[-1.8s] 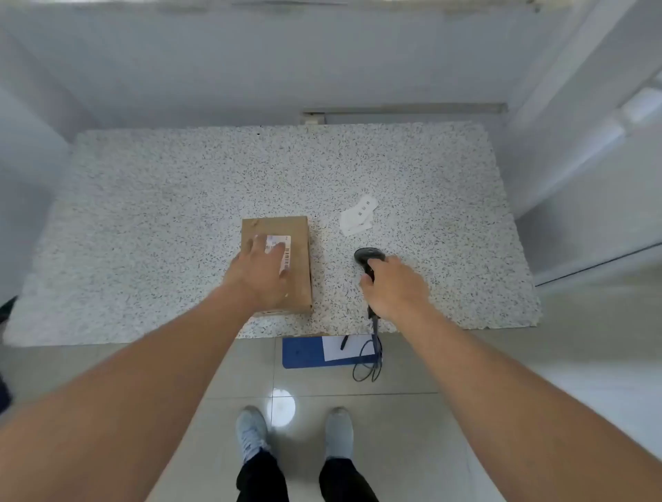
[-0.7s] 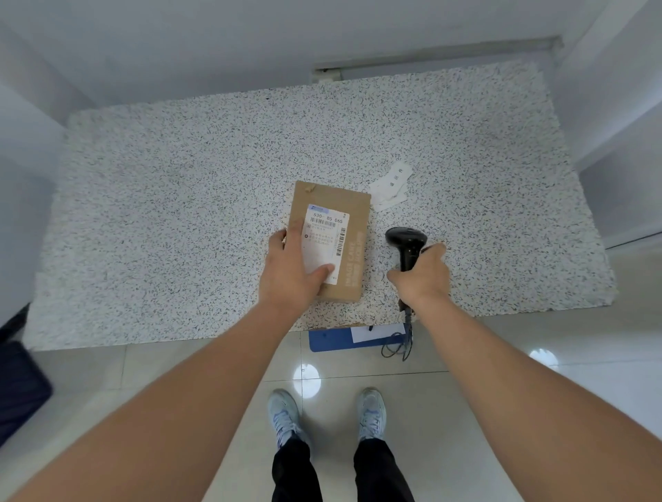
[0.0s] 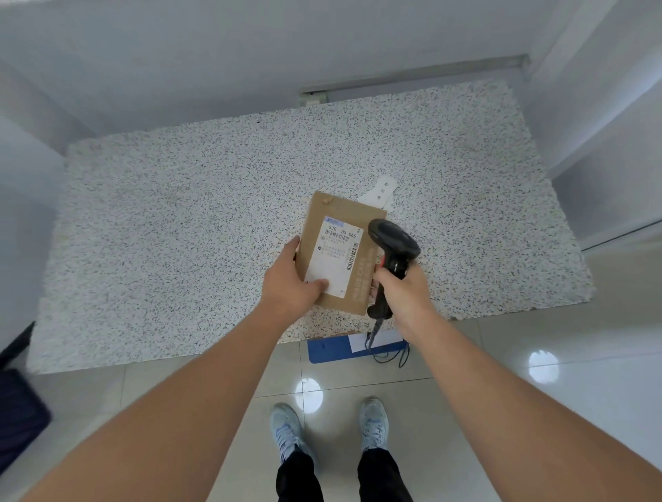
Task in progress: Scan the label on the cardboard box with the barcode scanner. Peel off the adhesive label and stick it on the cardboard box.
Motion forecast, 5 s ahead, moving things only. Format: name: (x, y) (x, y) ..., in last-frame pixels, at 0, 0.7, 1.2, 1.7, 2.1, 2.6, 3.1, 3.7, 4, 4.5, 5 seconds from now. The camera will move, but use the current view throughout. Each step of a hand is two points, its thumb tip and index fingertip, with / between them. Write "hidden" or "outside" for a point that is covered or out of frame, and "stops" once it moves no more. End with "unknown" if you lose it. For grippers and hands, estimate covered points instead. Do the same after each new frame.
brown cardboard box: (339, 253) (335, 242) (329, 244) (314, 248) (306, 253) (305, 252) (308, 258) stops
black barcode scanner: (391, 264) (379, 256) (355, 271) (363, 269) (388, 257) (402, 253) (404, 256) (405, 264) stops
small white adhesive label: (382, 191) (382, 191) (382, 191) (382, 191) (382, 191) (382, 191) (382, 191) (382, 189) (380, 189) (380, 184) (384, 166)
left hand: (325, 282)/(298, 237) (315, 280)/(293, 227) (314, 285)/(291, 233) (304, 289)/(276, 239) (296, 289)/(268, 244) (328, 260)/(319, 221) (357, 233)/(354, 214) (367, 209)/(363, 202) (364, 206)/(358, 200) (361, 182)/(362, 184) (375, 165)/(375, 168)
right hand: (375, 272)/(379, 261) (365, 266)/(368, 252) (344, 291)/(349, 284) (354, 284)/(362, 269) (386, 266)/(395, 259) (388, 262)/(401, 259) (388, 258)/(410, 257) (386, 195)/(386, 186) (375, 197)/(383, 187) (389, 180)/(385, 182) (385, 162)/(392, 159)

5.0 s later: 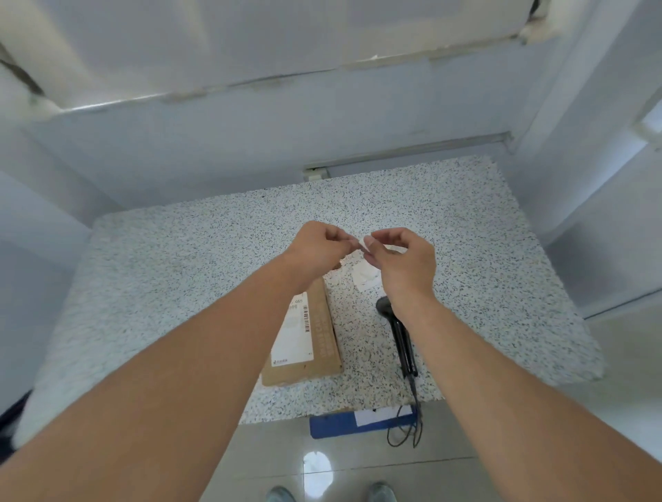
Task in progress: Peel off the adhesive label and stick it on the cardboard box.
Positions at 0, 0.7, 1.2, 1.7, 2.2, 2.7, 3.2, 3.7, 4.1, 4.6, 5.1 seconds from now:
small white adhesive label: (364, 246) (311, 214) (130, 151) outside outside outside outside outside (17, 159) (101, 225) (194, 299)
left hand: (358, 244)/(357, 247) (274, 229)/(275, 237) (109, 213)/(130, 213) outside outside outside outside (31, 187)/(47, 196) (62, 204)/(68, 211) (103, 204)/(106, 229) (185, 297)/(185, 309)
right hand: (367, 241)/(374, 239) (300, 229)/(338, 176) (129, 173)/(198, 93) outside outside outside outside/(60, 5) (21, 190)/(74, 157) (81, 205)/(116, 185) (137, 216)/(165, 221) (227, 292)/(228, 301)

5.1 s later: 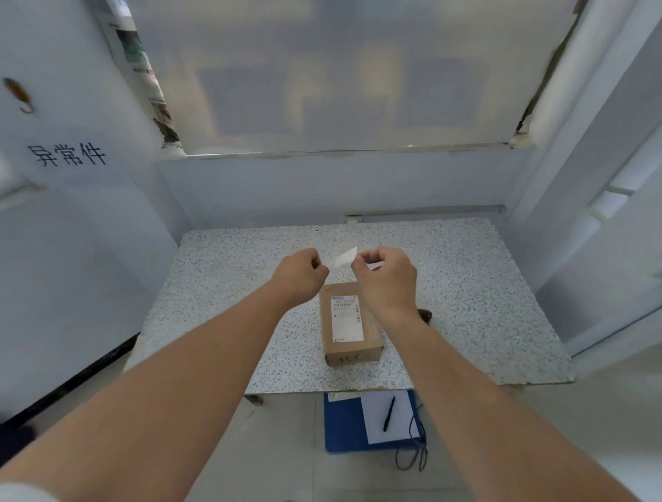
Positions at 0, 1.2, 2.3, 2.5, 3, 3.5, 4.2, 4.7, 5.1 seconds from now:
small white adhesive label: (346, 257) (347, 288) (346, 282) (351, 283) stops
left hand: (321, 265)/(317, 273) (313, 307)/(300, 307) (341, 280)/(340, 285) (341, 285)/(336, 286) (343, 287)/(335, 290) (340, 284)/(335, 290) (342, 286)/(332, 292) (342, 287)/(332, 287) (342, 282)/(323, 278)
right hand: (358, 258)/(357, 263) (352, 290)/(354, 292) (353, 281)/(354, 284) (361, 279)/(364, 277) (366, 283)/(364, 286) (361, 282)/(359, 285) (360, 284)/(361, 283) (359, 284)/(364, 280) (355, 282)/(368, 277)

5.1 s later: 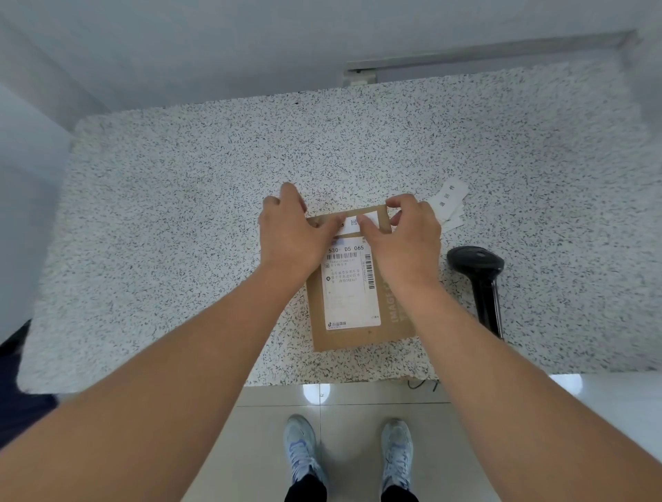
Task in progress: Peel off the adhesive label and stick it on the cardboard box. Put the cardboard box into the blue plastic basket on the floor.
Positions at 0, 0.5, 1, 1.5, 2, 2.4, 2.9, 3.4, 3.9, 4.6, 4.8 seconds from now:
brown cardboard box: (359, 278) (359, 278) (359, 278) (351, 277) (353, 277) (361, 273) (378, 191) hidden hidden hidden hidden
small white adhesive label: (357, 223) (352, 224) (352, 224) (353, 232) (357, 234) (370, 227) (431, 12) hidden hidden hidden hidden
left hand: (340, 215)/(304, 208) (321, 211)/(296, 218) (320, 234)/(292, 214) (340, 297)/(329, 256) (353, 328)/(334, 281) (360, 328)/(333, 277) (384, 343)/(313, 205) unknown
right hand: (365, 213)/(389, 200) (395, 208)/(390, 203) (387, 222)/(387, 202) (375, 282)/(378, 251) (369, 326)/(376, 279) (378, 328)/(384, 281) (423, 318)/(437, 212) unknown

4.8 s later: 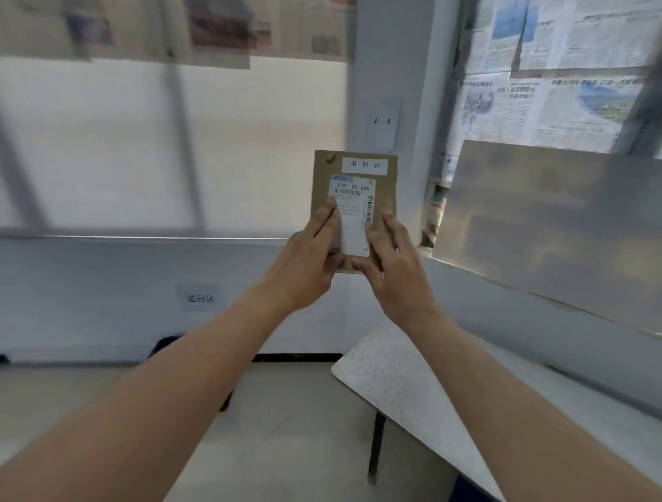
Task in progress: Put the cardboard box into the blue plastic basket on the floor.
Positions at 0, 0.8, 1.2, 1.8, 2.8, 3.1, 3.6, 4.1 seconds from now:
brown cardboard box: (354, 211) (155, 238) (141, 253) (131, 268) (159, 319) (167, 343) (175, 365) (180, 373)
small white adhesive label: (364, 166) (152, 205) (142, 226) (133, 245) (164, 302) (173, 326) (179, 351) (184, 359)
left hand: (338, 255)/(337, 208) (138, 264)/(133, 233) (129, 269)/(127, 249) (115, 276)/(115, 261) (145, 322)/(149, 312) (154, 346)/(160, 335) (164, 368)/(168, 360) (166, 379)/(172, 368)
right hand: (360, 258)/(371, 227) (155, 267)/(165, 245) (145, 269)/(149, 254) (126, 279)/(135, 266) (156, 324)/(163, 314) (160, 347)/(169, 338) (170, 372)/(177, 362) (175, 382)/(182, 370)

